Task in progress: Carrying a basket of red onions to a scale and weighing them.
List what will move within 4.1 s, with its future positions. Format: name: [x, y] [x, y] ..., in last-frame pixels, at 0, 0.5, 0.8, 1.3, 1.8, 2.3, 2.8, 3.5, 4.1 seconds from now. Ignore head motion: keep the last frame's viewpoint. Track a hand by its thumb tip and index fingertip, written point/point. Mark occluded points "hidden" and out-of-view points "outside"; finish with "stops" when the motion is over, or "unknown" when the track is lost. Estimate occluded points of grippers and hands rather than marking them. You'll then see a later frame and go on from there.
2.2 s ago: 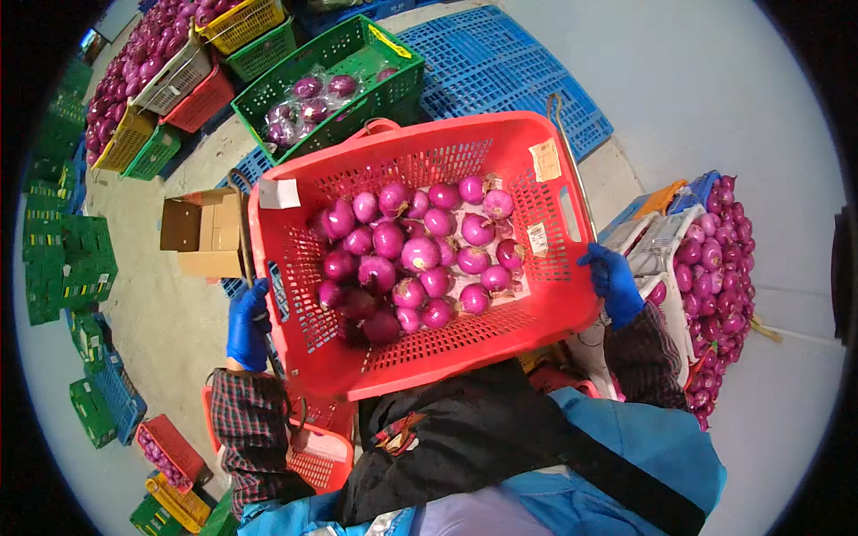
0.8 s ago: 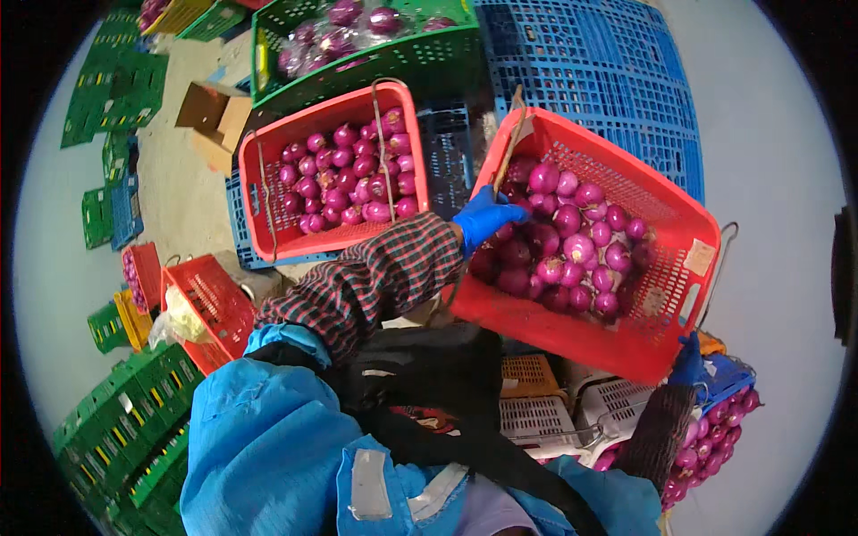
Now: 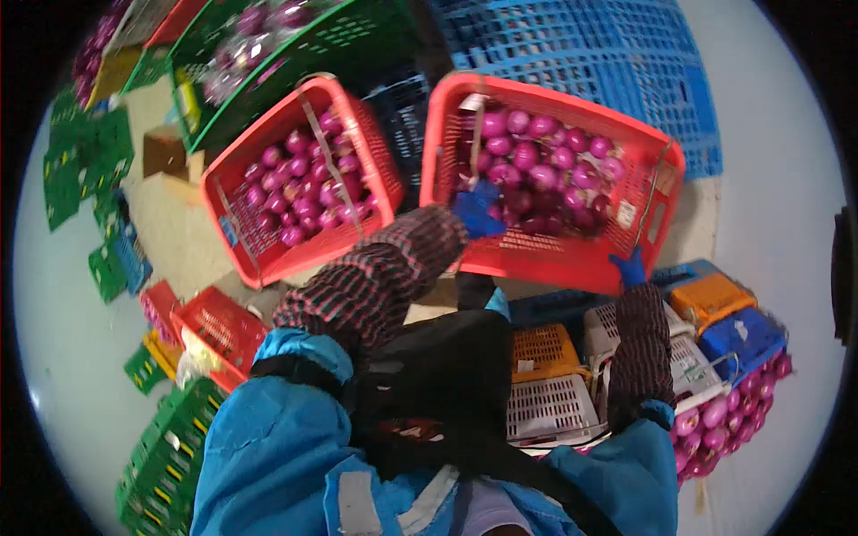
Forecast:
red plastic basket of red onions with paper labels: [550, 181] [491, 182] [491, 182] [491, 182] [491, 182] [491, 182] hidden hidden hidden
red plastic basket of red onions: [300, 181] [300, 181] [298, 195] [300, 187] [275, 226] [250, 288] [171, 351] [113, 351] [74, 356]
left hand: [499, 229]/[498, 195] [291, 284]/[280, 276] [280, 273]/[271, 264] [263, 239]/[261, 232] [242, 272]/[243, 276] [231, 331]/[237, 331] [160, 399]/[167, 397] [122, 426]/[128, 426] [127, 437]/[130, 442]
right hand: [612, 253]/[623, 240] [446, 258]/[447, 240] [391, 233]/[404, 214] [372, 183]/[377, 181] [384, 212]/[395, 229] [352, 259]/[361, 274] [135, 384]/[155, 392] [37, 287]/[45, 286] [37, 295]/[40, 288]

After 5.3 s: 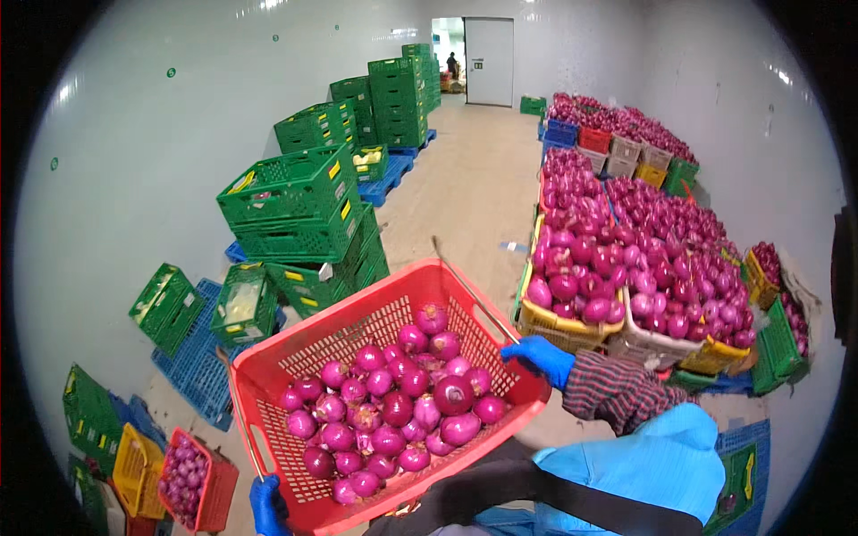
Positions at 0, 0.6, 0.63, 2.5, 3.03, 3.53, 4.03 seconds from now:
red plastic basket of red onions: [389, 398] [377, 418] [380, 427] outside [488, 520] outside outside
left hand: [263, 476]/[271, 479] [270, 450]/[267, 453] [270, 453]/[267, 457] outside outside outside outside
right hand: [504, 348]/[512, 357] [520, 406]/[525, 417] [520, 412]/[526, 422] [577, 509]/[577, 508] [576, 477]/[578, 477] [596, 490]/[591, 487] [617, 496]/[615, 494]

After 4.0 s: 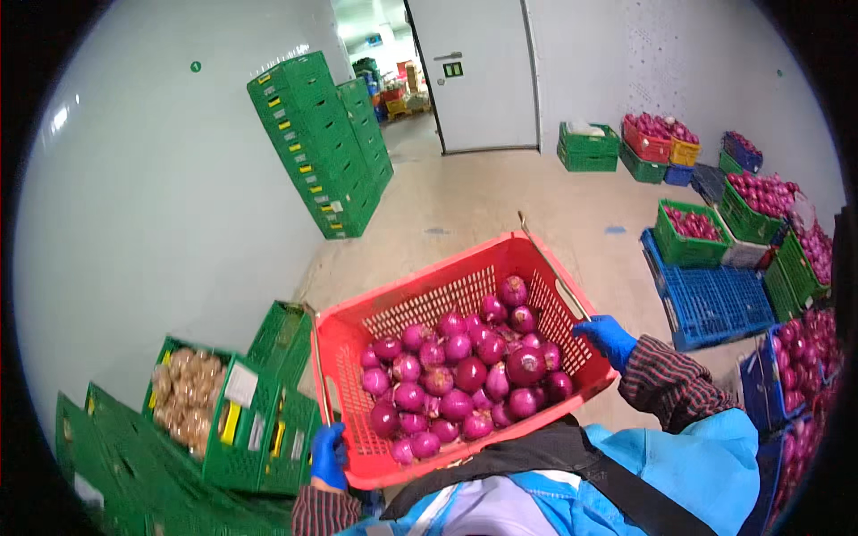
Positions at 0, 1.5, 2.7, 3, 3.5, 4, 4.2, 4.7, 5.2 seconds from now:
red plastic basket of red onions: [456, 362] [529, 424] [561, 471] [563, 475] [531, 456] [510, 419] [510, 405] [508, 393] [509, 379]
left hand: [335, 430]/[335, 439] outside outside outside outside outside [491, 521]/[491, 532] [458, 528]/[461, 522] [446, 475]/[448, 475]
right hand: [578, 330]/[579, 337] [621, 348]/[616, 350] [603, 357]/[599, 354] [608, 365]/[606, 362] [587, 352]/[590, 354] [548, 332]/[552, 334] [552, 327]/[556, 326] [556, 332]/[561, 329] [562, 343]/[568, 338]

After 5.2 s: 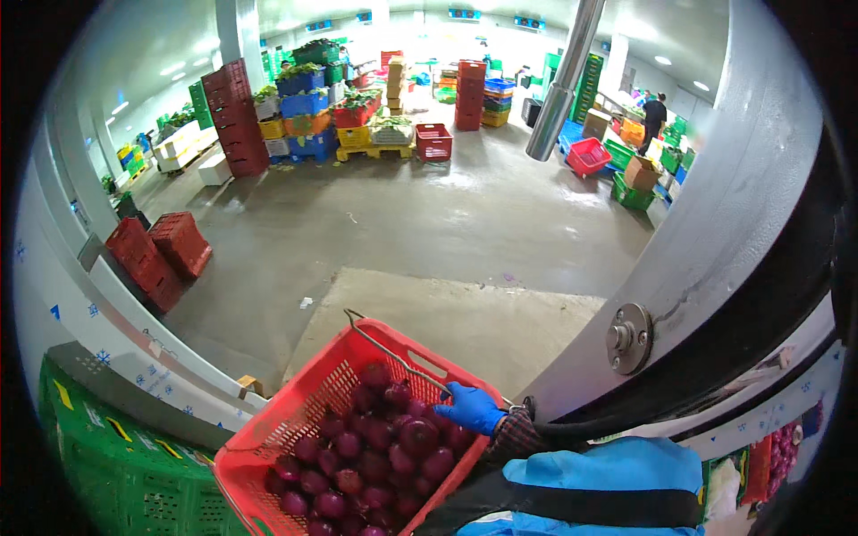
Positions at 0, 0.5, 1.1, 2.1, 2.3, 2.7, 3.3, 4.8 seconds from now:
red plastic basket of red onions: [359, 442] [411, 420] [417, 360] [453, 216] [466, 207] [478, 190] [495, 171] [473, 126]
left hand: [287, 532]/[289, 531] [287, 476]/[280, 483] [279, 356]/[288, 356] [372, 208]/[370, 209] [397, 197]/[397, 198] [419, 185]/[416, 187] [441, 170]/[438, 171] [452, 129]/[451, 129]
right hand: [437, 409]/[448, 397] [516, 393]/[520, 394] [517, 373]/[522, 378] [511, 240]/[516, 247] [521, 231]/[524, 236] [532, 208]/[534, 212] [534, 184]/[537, 188] [494, 128]/[496, 130]

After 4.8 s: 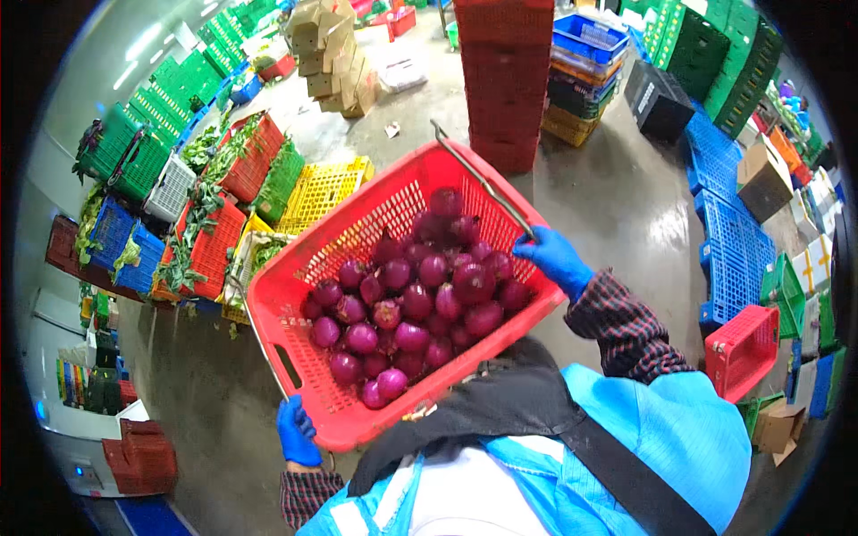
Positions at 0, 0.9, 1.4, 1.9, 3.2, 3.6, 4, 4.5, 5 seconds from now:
red plastic basket of red onions: [399, 295] [352, 98] [364, 48] [396, 23] outside outside outside stops
left hand: [295, 392]/[292, 402] [289, 165]/[285, 171] [315, 75]/[311, 78] [344, 35]/[342, 37] outside outside outside outside outside
right hand: [514, 244]/[523, 240] [414, 78]/[420, 80] [427, 40]/[430, 43] [448, 27]/[452, 31] outside outside outside outside outside

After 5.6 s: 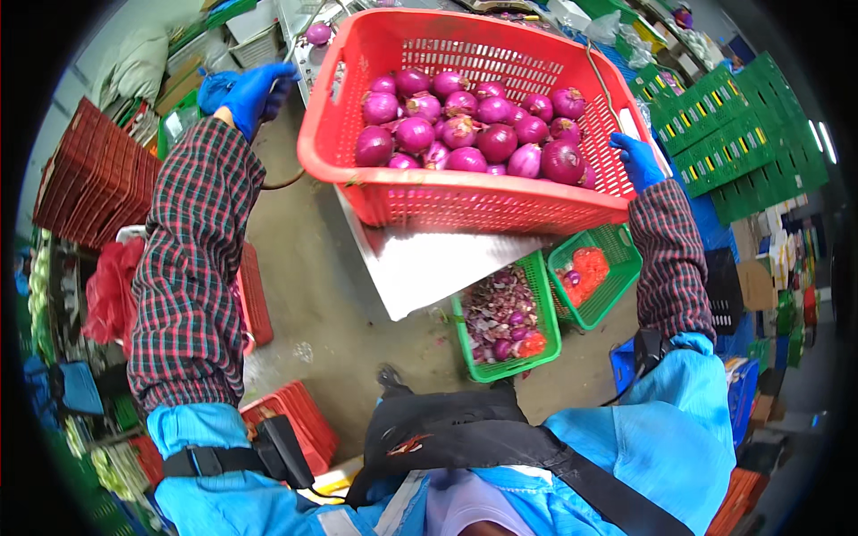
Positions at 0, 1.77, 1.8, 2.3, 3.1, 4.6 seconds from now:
red plastic basket of red onions: [469, 127] [514, 179] [516, 178] [425, 74] [407, 62] [407, 62]
small knife: hidden outside outside [310, 49] [317, 7] [327, 27]
red onion: hidden hidden hidden hidden outside [320, 8]
left hand: [272, 94]/[273, 101] outside outside [302, 57]/[301, 53] [306, 7]/[324, 7] [314, 4]/[339, 13]
right hand: [598, 125]/[594, 135] [580, 205]/[579, 210] [600, 215]/[599, 219] [411, 6]/outside outside [302, 23]/[313, 21]

